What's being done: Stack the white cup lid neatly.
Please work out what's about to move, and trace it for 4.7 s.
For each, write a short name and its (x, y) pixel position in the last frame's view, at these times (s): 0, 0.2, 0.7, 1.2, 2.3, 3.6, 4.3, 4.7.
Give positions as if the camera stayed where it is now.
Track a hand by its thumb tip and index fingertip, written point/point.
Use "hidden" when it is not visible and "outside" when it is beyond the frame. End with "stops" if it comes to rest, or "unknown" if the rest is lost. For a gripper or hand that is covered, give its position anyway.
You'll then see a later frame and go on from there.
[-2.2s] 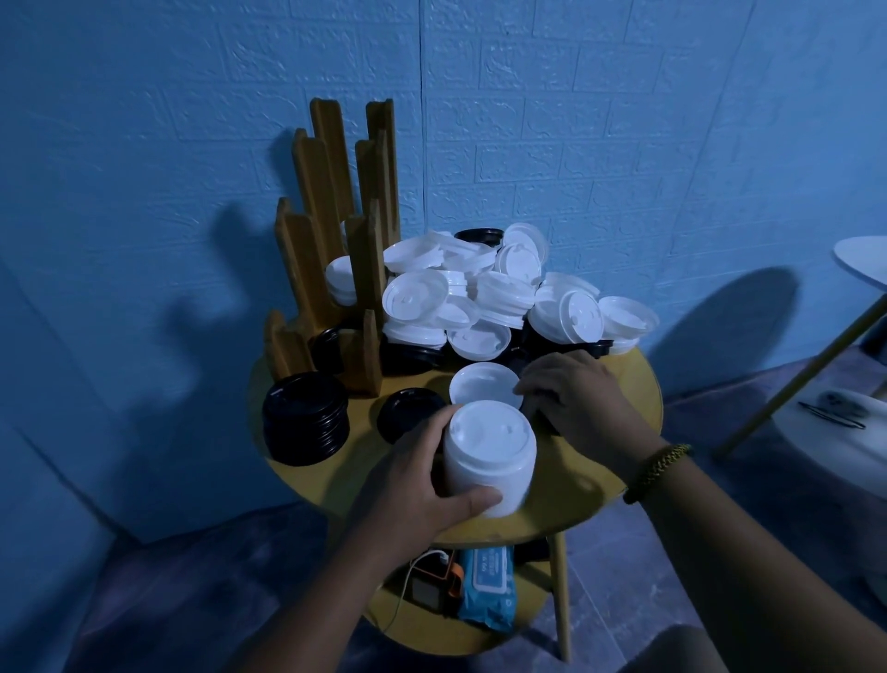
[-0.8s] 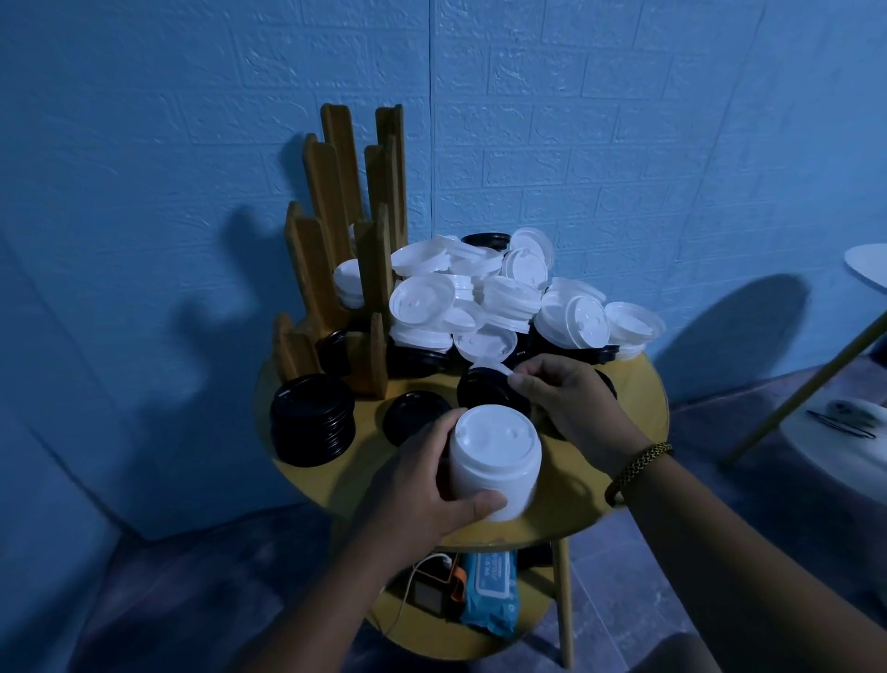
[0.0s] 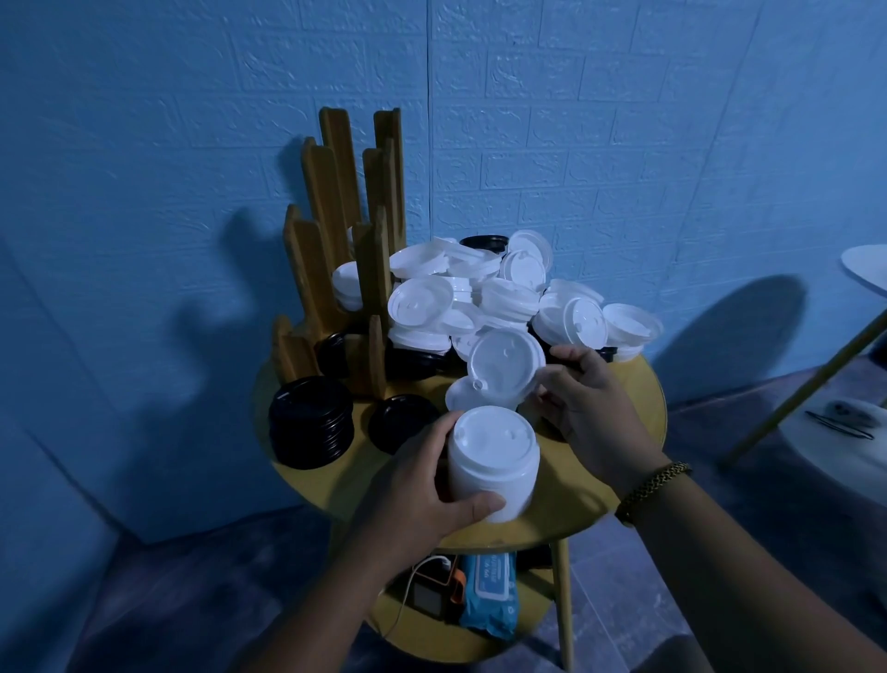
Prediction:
white cup lid: (504, 365) (526, 362) (508, 422) (488, 440) hidden hidden hidden hidden
white cup lid: (474, 395) (474, 395) (474, 395) (474, 395) (480, 394) (506, 419) (495, 434) (494, 435)
right hand: (535, 373)/(544, 356) (549, 386)/(547, 333) (525, 432)/(533, 406) (493, 452)/(494, 392) (536, 393)/(506, 387) (523, 435)/(531, 406) (472, 458)/(487, 402) (470, 460)/(483, 411)

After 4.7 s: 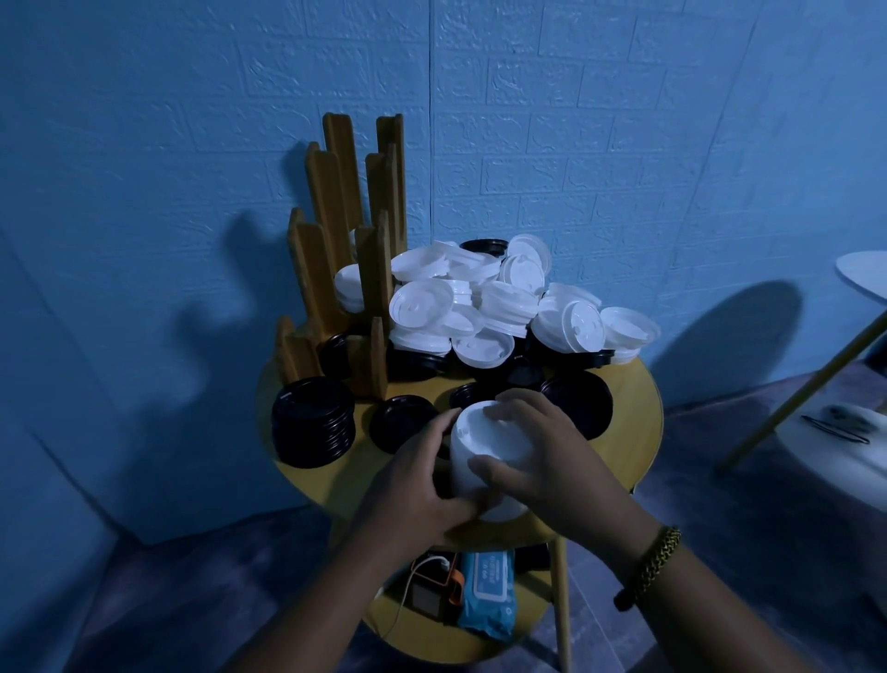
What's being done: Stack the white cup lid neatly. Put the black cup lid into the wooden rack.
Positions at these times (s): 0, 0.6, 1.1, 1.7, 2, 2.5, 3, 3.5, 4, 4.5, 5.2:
stack of white cup lids: (491, 462) (493, 456) (481, 463) (410, 469) (406, 467) (340, 448) (316, 425) stops
stack of black cup lids: (313, 422) (313, 422) (313, 422) (312, 417) (310, 418) (226, 419) (215, 444) (491, 466) (475, 464) (453, 473) (453, 477)
small bunch of black cup lids: hidden hidden hidden hidden hidden hidden hidden hidden (552, 428) (527, 467) (533, 490)
left hand: (500, 499)/(462, 402) (488, 508)/(458, 407) (451, 503)/(430, 403) (349, 452)/(271, 377) (350, 451)/(264, 380) (272, 459)/(191, 387) (262, 490)/(184, 402) (512, 520)/(455, 400) (498, 512)/(449, 416) (473, 519)/(423, 411) (474, 515)/(432, 418)
right hand: (469, 459)/(483, 411) (485, 495)/(513, 406) (475, 519)/(505, 406) (407, 530)/(435, 412) (402, 528)/(429, 415) (329, 501)/(355, 394) (318, 465)/(345, 358) (481, 479)/(496, 394) (538, 447)/(556, 394) (492, 480)/(505, 411) (533, 463)/(551, 403)

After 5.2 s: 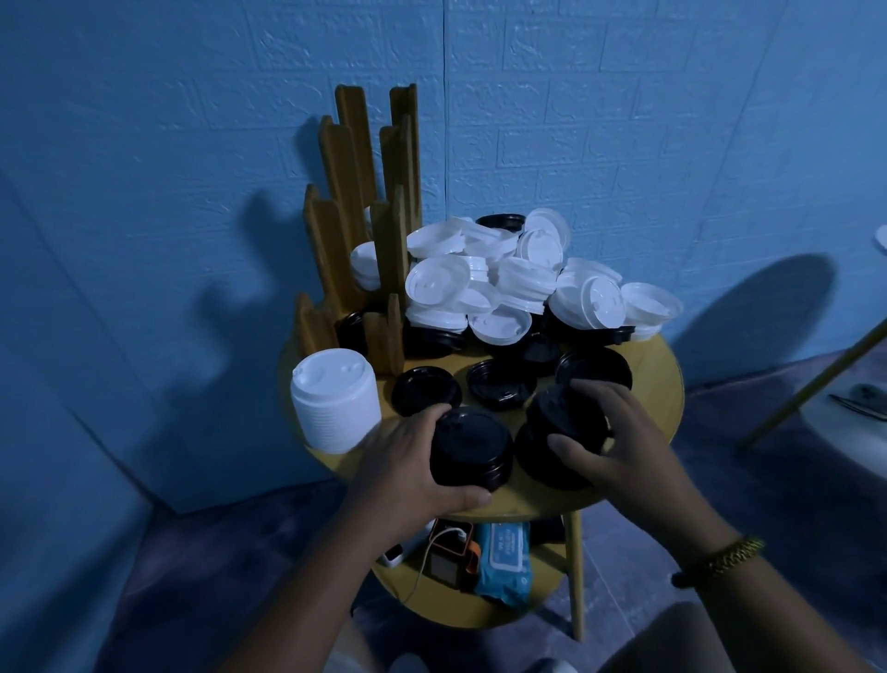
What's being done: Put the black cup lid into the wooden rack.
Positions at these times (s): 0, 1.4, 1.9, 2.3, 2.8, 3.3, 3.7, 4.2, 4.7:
stack of black cup lids: (471, 450) (444, 437) stops
small bunch of black cup lids: (568, 418) (568, 413) (564, 417) (556, 431) (557, 439) (540, 432) (526, 404) (589, 428) (570, 448)
left hand: (491, 487)/(449, 393) (527, 413)/(524, 402) (523, 411)/(520, 398) (521, 411)/(525, 405) (514, 411)/(533, 410) (496, 418)/(513, 410) (481, 403)/(484, 390) (539, 465)/(519, 391) (576, 506)/(524, 388)
right hand: (551, 437)/(569, 378) (575, 448)/(597, 377) (563, 462)/(581, 376) (553, 480)/(560, 383) (554, 464)/(550, 390) (588, 442)/(593, 384) (554, 481)/(565, 392) (590, 463)/(595, 393) (561, 481)/(561, 412)

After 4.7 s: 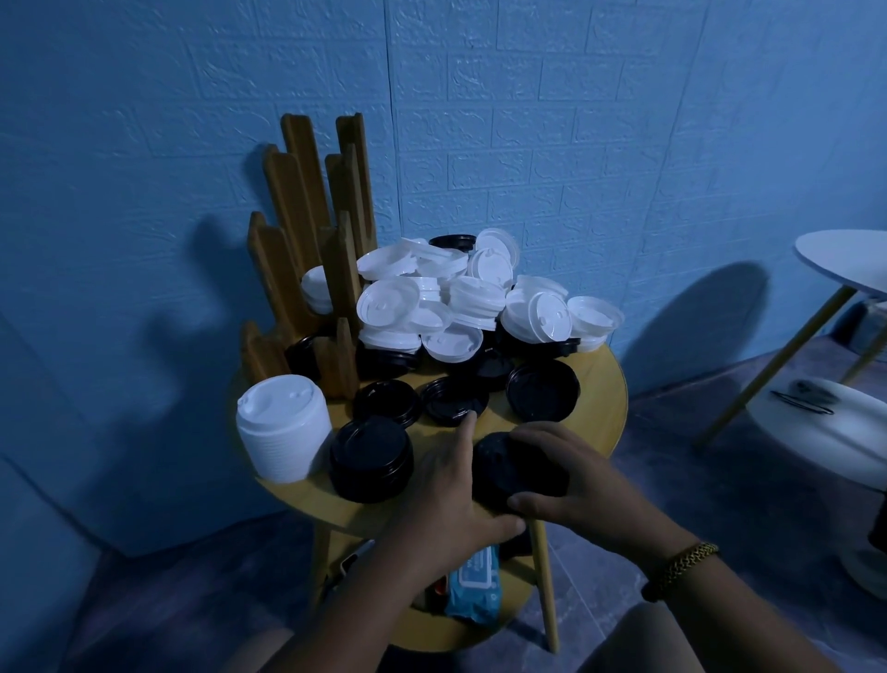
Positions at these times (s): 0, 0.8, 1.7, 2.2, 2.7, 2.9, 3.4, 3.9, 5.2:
stack of black cup lids: (371, 459) (371, 459) (394, 469) (400, 464) (450, 446) (461, 455) (448, 458) (430, 451) (413, 460)
small bunch of black cup lids: (514, 477) (503, 471) (495, 463) (487, 462) (479, 482) hidden hidden hidden hidden
black cup lid: (455, 400) (455, 400) (455, 400) (455, 400) (455, 400) (455, 400) (455, 400) (455, 400) (436, 431)
left hand: (525, 518)/(473, 404) (497, 479)/(473, 415) (433, 503)/(420, 440) (428, 495)/(392, 411) (479, 481)/(438, 394) (487, 503)/(441, 388) (471, 506)/(412, 391) (454, 484)/(427, 402) (448, 473)/(414, 402)
right hand: (510, 494)/(510, 426) (517, 485)/(493, 429) (483, 499)/(487, 425) (473, 498)/(481, 424) (453, 519)/(478, 394) (461, 494)/(472, 407) (456, 482)/(469, 415) (480, 418)/(473, 393) (426, 403)/(435, 404)

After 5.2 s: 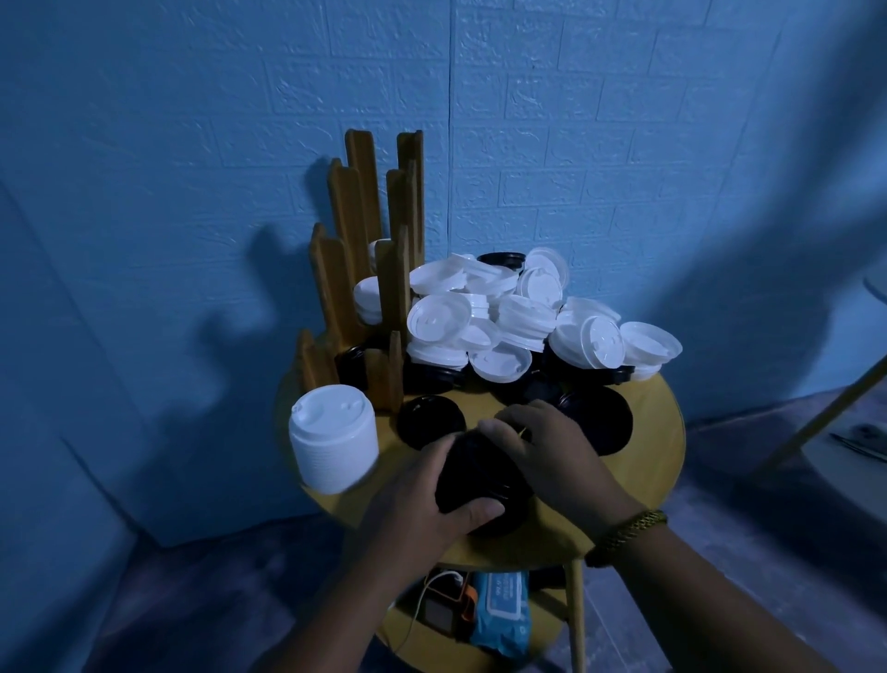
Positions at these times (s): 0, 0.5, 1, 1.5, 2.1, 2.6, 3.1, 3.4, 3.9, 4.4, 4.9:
stack of black cup lids: (481, 490) (483, 482) (484, 486) (487, 486) (497, 478) (494, 479) (492, 483) (491, 479) (495, 478) (495, 475) (490, 473)
black cup lid: (599, 418) (599, 418) (599, 418) (599, 418) (596, 415) (553, 406) (509, 453) (499, 456) hidden hidden hidden
black cup lid: hidden hidden hidden hidden hidden (578, 446) (578, 446) (578, 446) (578, 446) (564, 448) (565, 459)
left hand: (501, 502)/(465, 423) (503, 525)/(439, 406) (502, 524)/(447, 411) (504, 525)/(468, 429) (510, 499)/(474, 428) (508, 499)/(472, 423) (510, 514)/(473, 424) (507, 518)/(463, 420) (510, 514)/(472, 417) (506, 494)/(469, 419) (506, 494)/(464, 418)
right hand: (480, 425)/(486, 426) (484, 493)/(465, 434) (493, 488)/(461, 450) (477, 491)/(473, 433) (555, 454)/(551, 444) (587, 400)/(591, 377) (507, 445)/(508, 411) (476, 490)/(479, 416) (526, 442)/(507, 408) (547, 467)/(557, 451) (551, 482)/(572, 441)

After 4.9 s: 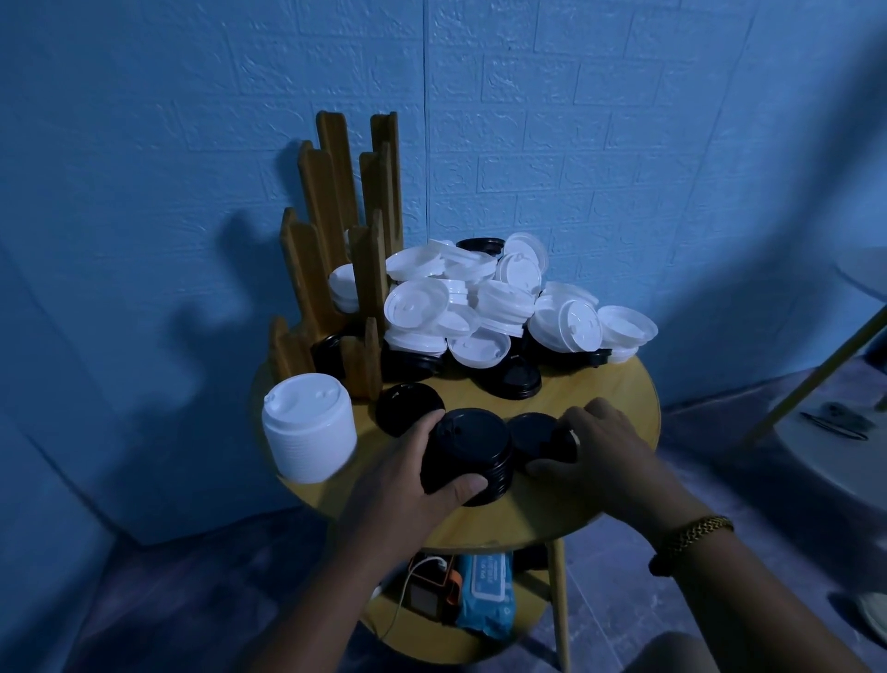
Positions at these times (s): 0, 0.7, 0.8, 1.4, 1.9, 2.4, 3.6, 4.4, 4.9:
black cup lid: (541, 440) (476, 431) (470, 436) (466, 444) (457, 442) hidden hidden hidden hidden
black cup lid: (409, 409) (409, 409) (409, 409) (409, 409) (409, 409) (409, 409) (529, 431) (464, 429) (463, 432)
right hand: (529, 464)/(550, 424) (446, 449)/(481, 421) (449, 461)/(474, 427) (451, 454)/(460, 402) (450, 442)/(463, 404) (513, 385)/(480, 383) (519, 446)/(541, 422) (458, 460)/(461, 409) (452, 455)/(443, 405)

